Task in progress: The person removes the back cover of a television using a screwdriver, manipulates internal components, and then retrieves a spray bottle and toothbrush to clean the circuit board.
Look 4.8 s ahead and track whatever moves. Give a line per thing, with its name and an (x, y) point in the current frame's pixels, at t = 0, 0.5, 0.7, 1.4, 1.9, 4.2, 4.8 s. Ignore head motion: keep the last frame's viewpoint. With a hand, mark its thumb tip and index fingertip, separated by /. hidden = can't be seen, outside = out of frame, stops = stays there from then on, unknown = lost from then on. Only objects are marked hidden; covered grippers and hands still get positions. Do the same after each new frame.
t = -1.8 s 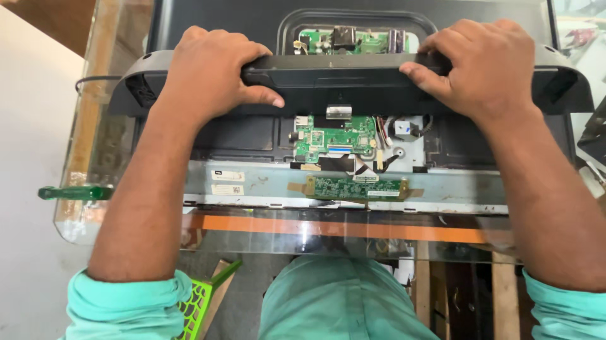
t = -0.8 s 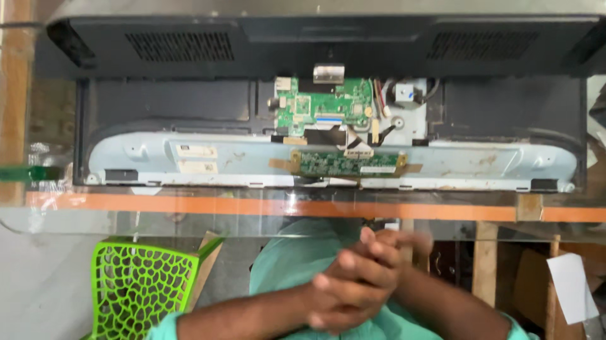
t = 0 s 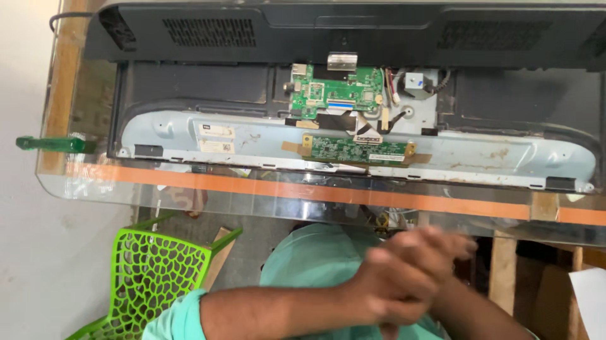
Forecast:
left hand: (403, 253)/(410, 260) (339, 298)/(352, 268) (294, 242)/(292, 217) (353, 303)/(361, 278) (307, 223)/(307, 219) (247, 189)/(261, 174) (270, 191)/(277, 186)
right hand: (397, 264)/(415, 226) (513, 190)/(534, 174) (511, 189)/(528, 177) (518, 201)/(524, 184) (529, 196)/(516, 202) unknown

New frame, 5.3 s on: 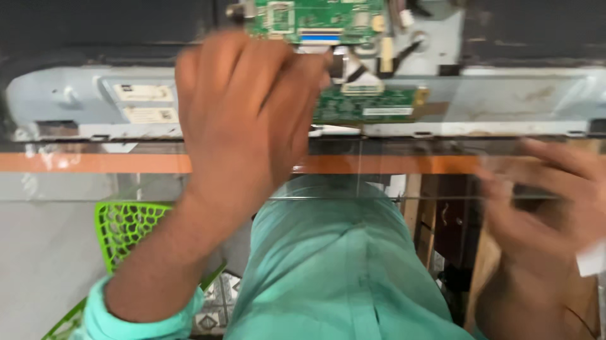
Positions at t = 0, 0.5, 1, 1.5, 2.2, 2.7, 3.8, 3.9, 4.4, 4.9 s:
white ribbon cable with blue tip: (320, 42) (320, 42) (323, 41) (324, 40) (320, 42) (329, 38) (313, 50) (310, 49) (314, 53) (316, 53)
left hand: (311, 82)/(311, 63) (308, 30)/(303, 25) (298, 54)/(300, 45) (294, 59)/(293, 36) (300, 66)/(298, 44) (307, 54)/(309, 32) (308, 81)/(303, 74) (309, 84)/(302, 78) (293, 85)/(286, 104) (298, 73)/(307, 59)
right hand: (487, 169)/(514, 172) (507, 143)/(527, 152) (540, 199)/(573, 185) (491, 186)/(522, 188) (470, 180)/(494, 185) (470, 178)/(495, 185) (339, 72)/(343, 46) (334, 68)/(334, 42) (336, 89)/(334, 74) (333, 86)/(335, 66)

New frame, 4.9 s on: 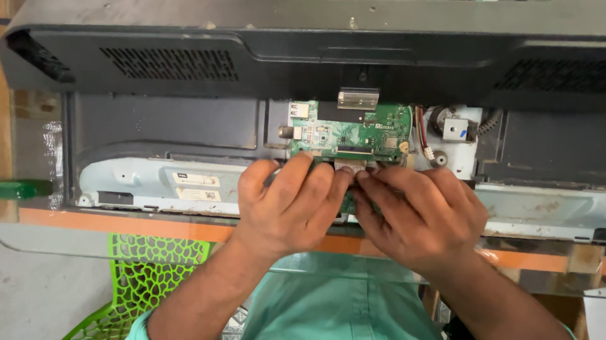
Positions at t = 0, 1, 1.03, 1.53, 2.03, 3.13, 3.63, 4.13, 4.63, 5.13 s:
left hand: (331, 173)/(341, 164) (358, 177)/(336, 146) (356, 176)/(334, 148) unknown
right hand: (361, 184)/(365, 173) (412, 154)/(414, 146) (419, 156)/(424, 148) (414, 326)/(428, 317) outside outside outside outside outside outside

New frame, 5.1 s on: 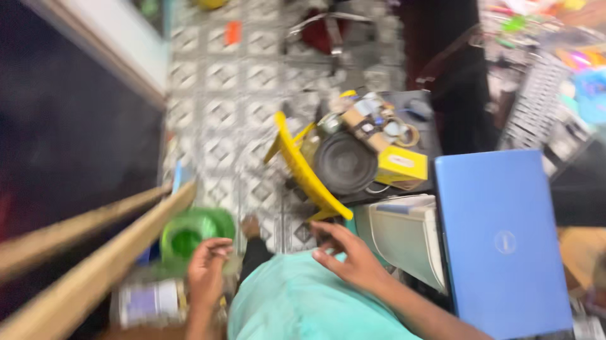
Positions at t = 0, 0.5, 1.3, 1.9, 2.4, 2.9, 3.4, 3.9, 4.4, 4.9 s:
green spray bottle with white nozzle: hidden (519, 15) (519, 15) (543, 25) (516, 62) (515, 45) outside outside outside outside
yellow and pink toothbrush: hidden hidden hidden (503, 36) (503, 36) (503, 36) (503, 38) (503, 40) (503, 42) (544, 11)
left hand: (223, 250)/(225, 239) (226, 33)/(233, 33) outside outside outside outside outside outside outside outside
right hand: (317, 255)/(314, 223) (332, 85)/(359, 75) outside outside (542, 39)/(551, 49) (551, 25)/(557, 31) outside (499, 21)/(502, 37) (510, 33)/(517, 50) outside/(536, 9)

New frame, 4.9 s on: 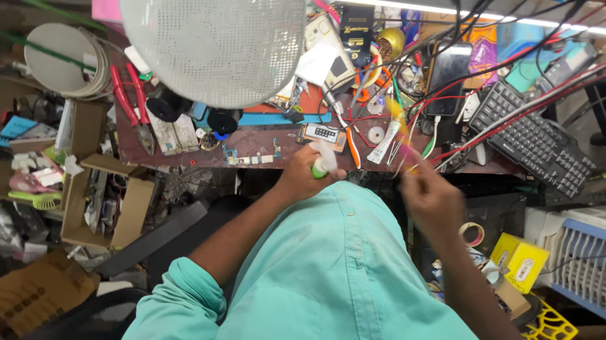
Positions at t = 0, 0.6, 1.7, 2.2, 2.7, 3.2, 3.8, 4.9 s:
green spray bottle with white nozzle: (322, 162) (304, 164) outside outside outside outside outside outside
yellow and pink toothbrush: (404, 142) (312, 160) outside outside outside outside outside outside
orange and white toothbrush: (349, 137) (347, 138) outside outside outside outside outside outside
left hand: (338, 174)/(330, 168) (323, 168)/(313, 162) outside outside outside outside outside outside
right hand: (406, 176)/(407, 160) (341, 147)/(354, 142) outside outside outside outside outside outside

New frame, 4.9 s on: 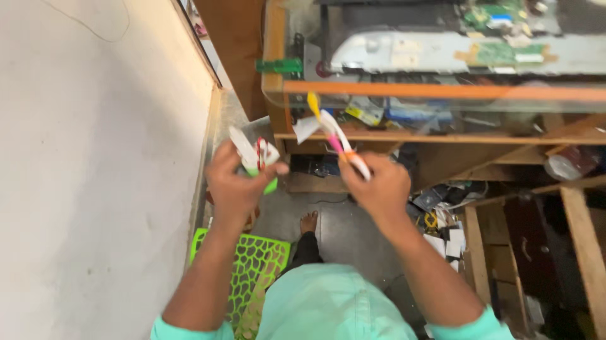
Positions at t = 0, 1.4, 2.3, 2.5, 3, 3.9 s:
green spray bottle with white nozzle: (258, 162) (280, 25) (280, 25) (280, 25) (280, 25) (283, 37)
yellow and pink toothbrush: (330, 135) (311, 61) stops
orange and white toothbrush: (347, 149) (342, 46) (318, 44) stops
small white cloth: hidden hidden (453, 129) (465, 137) (411, 75) (311, 10)
right hand: (345, 165)/(353, 163) (338, 75)/(340, 48) (458, 143)/(446, 142) (469, 149)/(457, 150) (414, 74)/(404, 76) (317, 10)/(311, 8)

